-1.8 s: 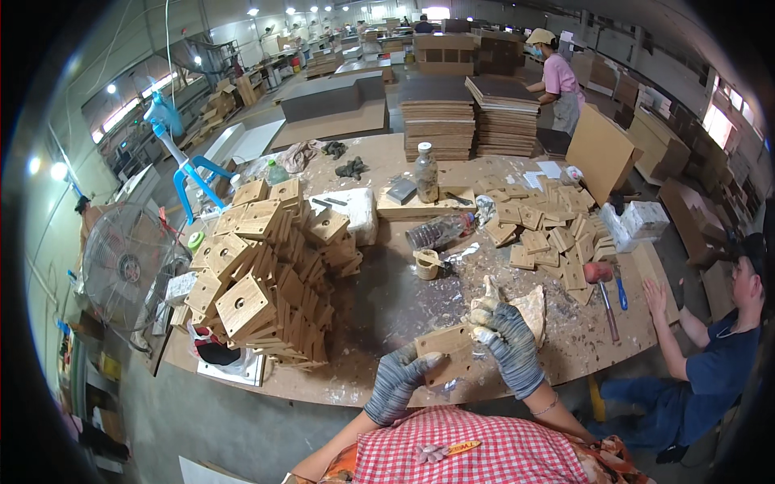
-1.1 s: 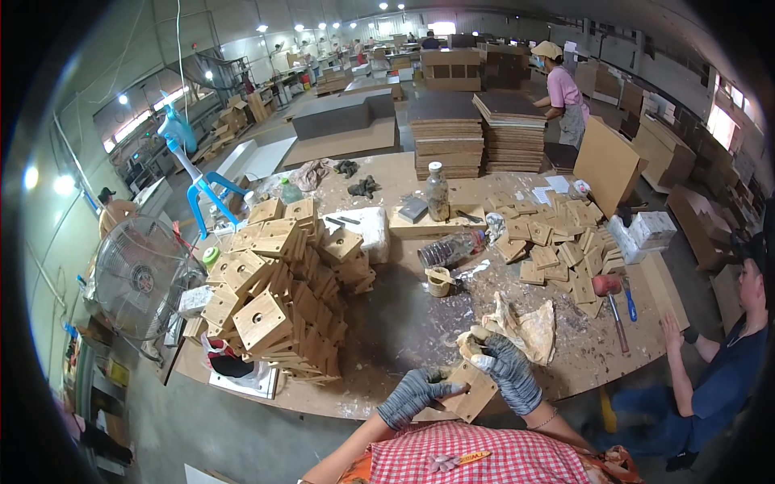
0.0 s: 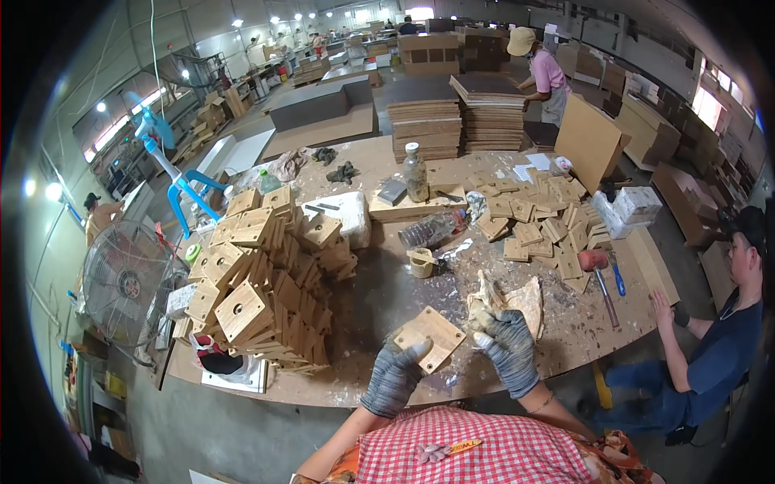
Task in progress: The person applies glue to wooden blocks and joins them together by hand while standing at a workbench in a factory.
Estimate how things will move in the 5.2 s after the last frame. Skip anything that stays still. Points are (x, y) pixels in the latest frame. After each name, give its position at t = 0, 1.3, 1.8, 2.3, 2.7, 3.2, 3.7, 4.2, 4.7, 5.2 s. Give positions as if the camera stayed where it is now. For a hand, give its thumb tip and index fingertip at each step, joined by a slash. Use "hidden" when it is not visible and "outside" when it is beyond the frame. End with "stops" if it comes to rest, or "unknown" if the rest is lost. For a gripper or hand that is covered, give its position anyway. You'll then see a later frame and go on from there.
square wooden block with drilled holes: (429, 339) (431, 323) (442, 337) (432, 348) (433, 338) (441, 342) (443, 351) (438, 348) (435, 347) (432, 345)
small stained rag wad: (480, 323) (461, 346) (475, 328) (446, 343) (462, 340) (492, 323) (488, 325) (479, 325) stops
left hand: (427, 343)/(430, 324) (427, 342)/(427, 328) (443, 350)/(435, 332) (443, 357)/(437, 340) (437, 355)/(433, 334) (434, 356)/(430, 335) (436, 363)/(435, 347) (432, 352)/(433, 336) (431, 348)/(435, 332) (423, 343)/(435, 335)
right hand: (479, 342)/(481, 321) (463, 363)/(464, 338) (482, 345)/(480, 312) (445, 365)/(440, 338) (454, 363)/(450, 336) (488, 346)/(489, 313) (482, 345)/(482, 316) (493, 336)/(480, 318) (479, 352)/(477, 324) (474, 355)/(479, 329)

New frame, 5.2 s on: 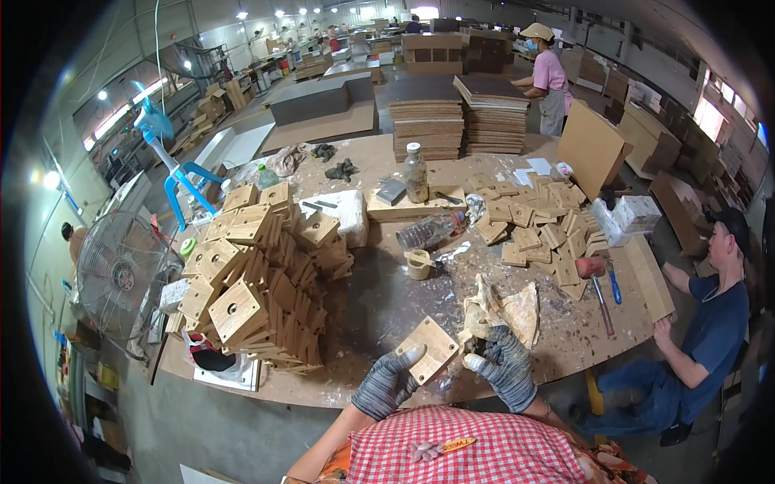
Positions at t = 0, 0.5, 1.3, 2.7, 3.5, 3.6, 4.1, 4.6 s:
square wooden block with drilled holes: (427, 350) (429, 349) (420, 339) (443, 351) (465, 366) (485, 358) (502, 344) (495, 353)
small stained rag wad: (473, 336) (472, 335) (461, 350) (468, 363) (494, 366) (506, 358) (537, 333) (531, 330)
left hand: (419, 348)/(430, 340) (427, 353)/(428, 346) (413, 338)/(427, 343) (433, 355)/(438, 349) (455, 352)/(468, 366) (476, 355)/(483, 368) (497, 355)/(490, 342) (489, 355)/(486, 340)
right hand: (470, 360)/(475, 335) (467, 354)/(475, 324) (457, 371)/(463, 348) (458, 376)/(461, 347) (487, 377)/(490, 348) (495, 369)/(498, 343) (527, 342)/(526, 318) (520, 347)/(532, 315)

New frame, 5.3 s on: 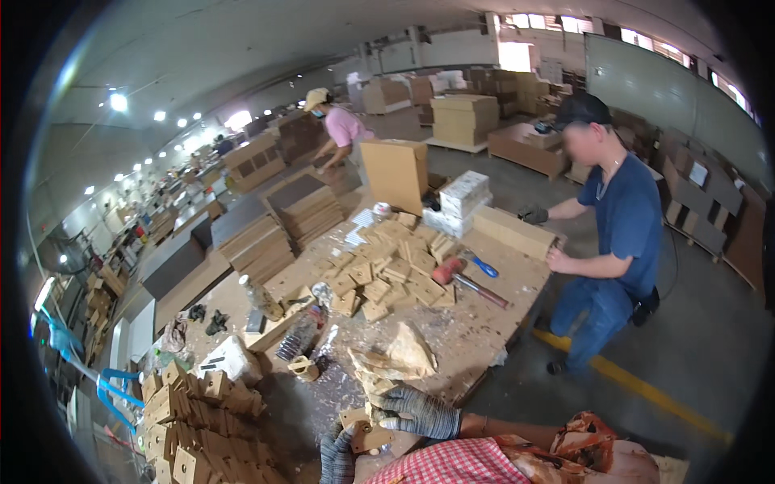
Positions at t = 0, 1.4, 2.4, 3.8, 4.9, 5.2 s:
square wooden block with drilled holes: (364, 430) (355, 435) (370, 417) (346, 413) (355, 419) (373, 437)
small stained rag wad: (379, 409) (372, 406) (393, 393) (375, 410) (392, 408) (382, 410)
left hand: (354, 428)/(359, 419) (349, 438)/(343, 423) (363, 415)/(365, 404) (335, 419)/(348, 415) (343, 422)/(347, 407) (363, 436)/(362, 421)
right hand: (389, 429)/(373, 409) (369, 416)/(364, 399) (392, 409)/(394, 387) (378, 430)/(373, 412) (395, 423)/(391, 403) (388, 424)/(382, 403)

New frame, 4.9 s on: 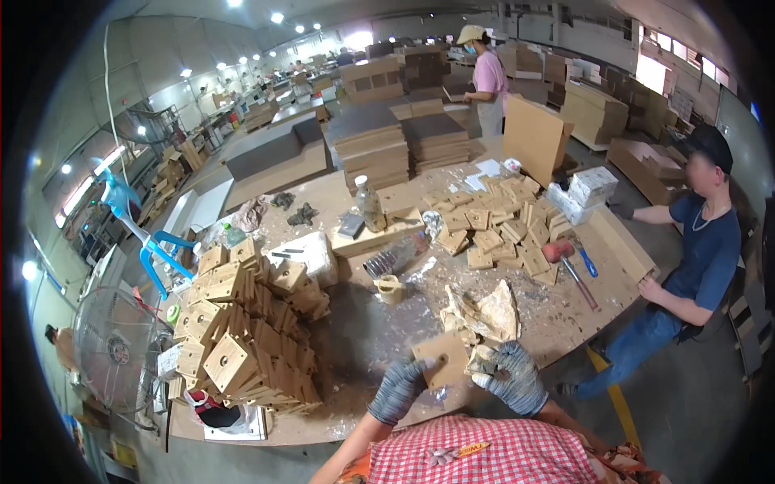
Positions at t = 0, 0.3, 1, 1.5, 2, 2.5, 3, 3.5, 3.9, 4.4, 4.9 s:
square wooden block with drilled holes: (441, 359) (448, 383) (428, 354) (436, 353) (447, 349) (441, 353) (443, 352) (443, 354) (436, 359) (448, 371) (428, 383)
small stained rag wad: (482, 361) (473, 359) (465, 359) (480, 350) (468, 368) (488, 343) (490, 346) (491, 348) (490, 351) (489, 347) (438, 360)
left hand: (432, 358)/(435, 343) (441, 379)/(438, 363) (415, 361)/(423, 350) (425, 359)/(433, 351) (436, 354)/(443, 349) (431, 361)/(437, 353) (432, 359)/(438, 354) (433, 361)/(438, 356) (427, 366)/(433, 356) (443, 378)/(443, 378) (431, 390)/(429, 389)
right hand: (479, 377)/(482, 355) (473, 376)/(475, 352) (463, 372)/(467, 344) (476, 373)/(485, 340) (464, 391)/(465, 364) (482, 360)/(490, 337) (483, 364)/(493, 340) (486, 365)/(496, 341) (486, 364)/(494, 341) (485, 360)/(493, 336) (439, 377)/(436, 353)

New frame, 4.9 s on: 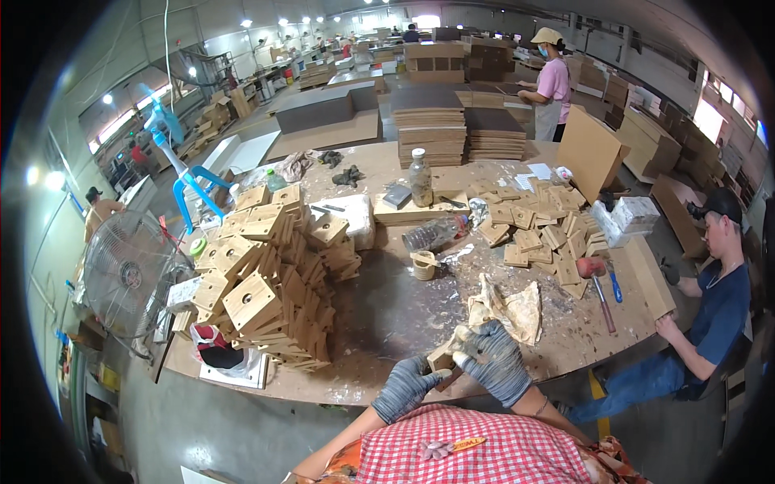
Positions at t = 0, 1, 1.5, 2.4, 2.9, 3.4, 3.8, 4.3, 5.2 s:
square wooden block with drilled holes: (444, 363) (441, 339) (446, 338) (417, 357) (419, 321) (446, 329) (443, 336) (450, 341) (449, 321)
small stained rag wad: (461, 341) (462, 351) (458, 345) (431, 353) (452, 351) (492, 317) (479, 323) (482, 319) (485, 320)
left hand: (446, 370)/(443, 369) (424, 336)/(426, 325) (424, 341)/(428, 337) (410, 364)/(412, 353) (418, 340)/(414, 331) (443, 342)/(437, 332) (440, 349)/(432, 336) (444, 358)/(436, 341) (449, 363)/(425, 294)
right hand: (459, 358)/(461, 334) (466, 365)/(461, 342) (461, 361)/(457, 343) (437, 370)/(435, 346) (445, 373)/(452, 349) (493, 328)/(502, 308) (480, 340)/(486, 311) (476, 329)/(480, 310) (507, 325)/(492, 306)

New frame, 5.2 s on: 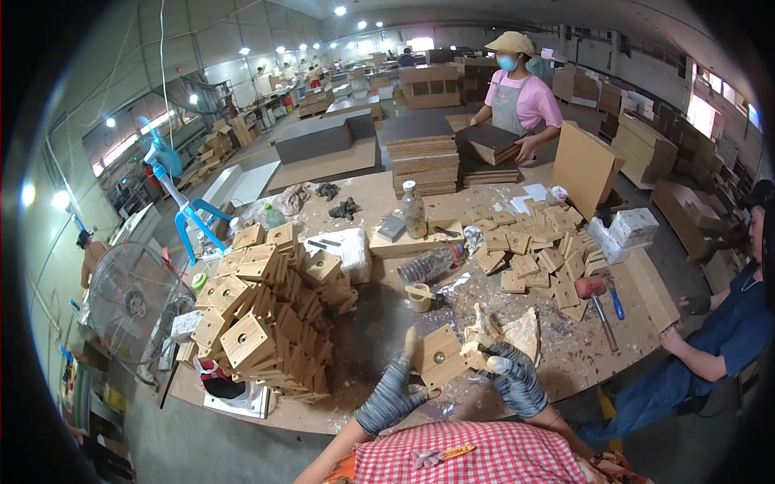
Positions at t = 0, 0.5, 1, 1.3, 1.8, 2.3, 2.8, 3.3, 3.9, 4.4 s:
square wooden block with drilled holes: (440, 357) (450, 360) (447, 355) (440, 360) (447, 363) (446, 368) (438, 365) (428, 350) (429, 351) (419, 357)
small stained rag wad: (476, 355) (471, 329) (461, 328) (453, 341) (491, 345) (476, 340) (487, 340) (464, 369) (456, 370) (483, 356)
left hand: (441, 397)/(415, 332) (440, 361)/(431, 356) (446, 366)/(444, 365) (443, 372)/(439, 367) (442, 375)/(435, 368) (445, 386)/(431, 379) (429, 367)/(434, 371) (417, 358)/(423, 364) (428, 363)/(437, 373) (402, 361)/(424, 360)
right hand: (498, 360)/(483, 340) (490, 335)/(472, 323) (462, 346)/(467, 314) (448, 358)/(455, 331) (481, 358)/(489, 335) (467, 356)/(472, 333) (483, 351)/(486, 329) (462, 389)/(466, 360) (457, 387)/(460, 361) (477, 380)/(487, 348)

